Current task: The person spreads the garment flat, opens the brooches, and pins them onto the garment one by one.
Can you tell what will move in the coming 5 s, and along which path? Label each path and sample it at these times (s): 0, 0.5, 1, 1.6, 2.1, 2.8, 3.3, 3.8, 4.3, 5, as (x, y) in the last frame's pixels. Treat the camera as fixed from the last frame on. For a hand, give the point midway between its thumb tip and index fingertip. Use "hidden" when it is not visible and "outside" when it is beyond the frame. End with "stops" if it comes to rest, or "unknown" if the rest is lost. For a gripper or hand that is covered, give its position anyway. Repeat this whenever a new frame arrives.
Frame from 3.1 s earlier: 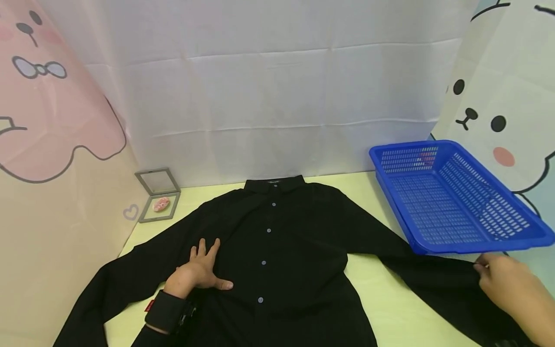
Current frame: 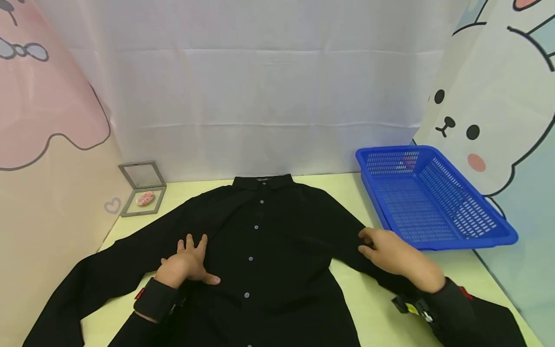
left hand: (213, 257) (261, 248) unknown
right hand: (359, 243) (329, 201) (325, 209) (330, 240) unknown

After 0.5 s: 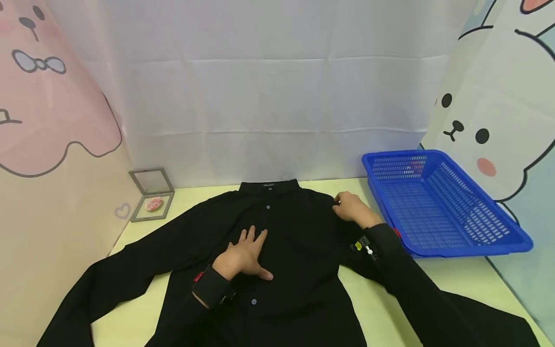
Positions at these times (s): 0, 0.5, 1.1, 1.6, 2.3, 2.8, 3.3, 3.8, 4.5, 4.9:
right hand: (335, 206) (331, 214) (336, 245) unknown

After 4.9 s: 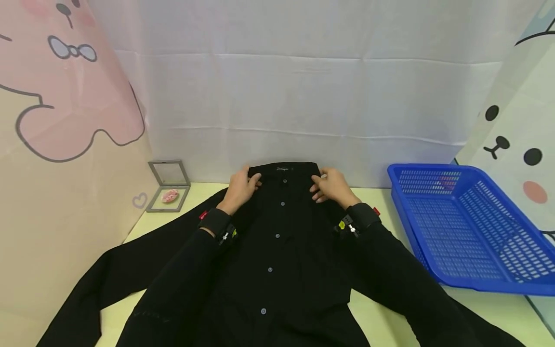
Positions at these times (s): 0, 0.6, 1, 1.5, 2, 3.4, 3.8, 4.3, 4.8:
black button-up shirt: (271, 269) (280, 261) (282, 264) (282, 265) (282, 266) (278, 281) stops
left hand: (257, 172) (261, 172) (261, 174) (267, 184) (281, 226) (246, 306) (302, 326) outside (303, 281)
right hand: (311, 178) (316, 170) (320, 182) (319, 192) (316, 205) (315, 277) (342, 216) (349, 205) (331, 204)

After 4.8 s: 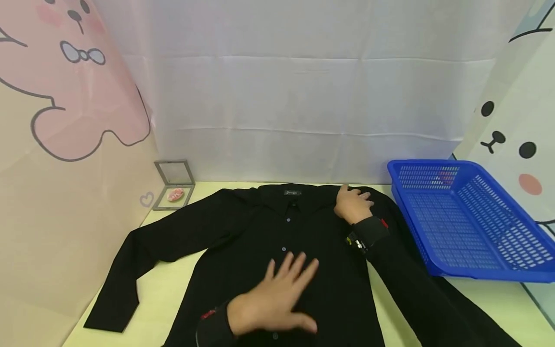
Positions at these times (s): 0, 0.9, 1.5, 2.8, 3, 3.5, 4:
left hand: (307, 272) (242, 214) (243, 219) (234, 216) (235, 217) (238, 218) (207, 232)
right hand: (333, 200) (278, 262) (274, 285) (281, 293) stops

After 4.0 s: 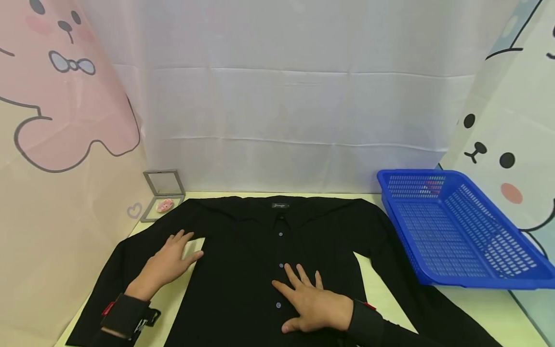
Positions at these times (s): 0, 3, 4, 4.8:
left hand: (197, 243) (114, 308) (223, 259) (258, 253)
right hand: (274, 305) (275, 305) (309, 250) (273, 219)

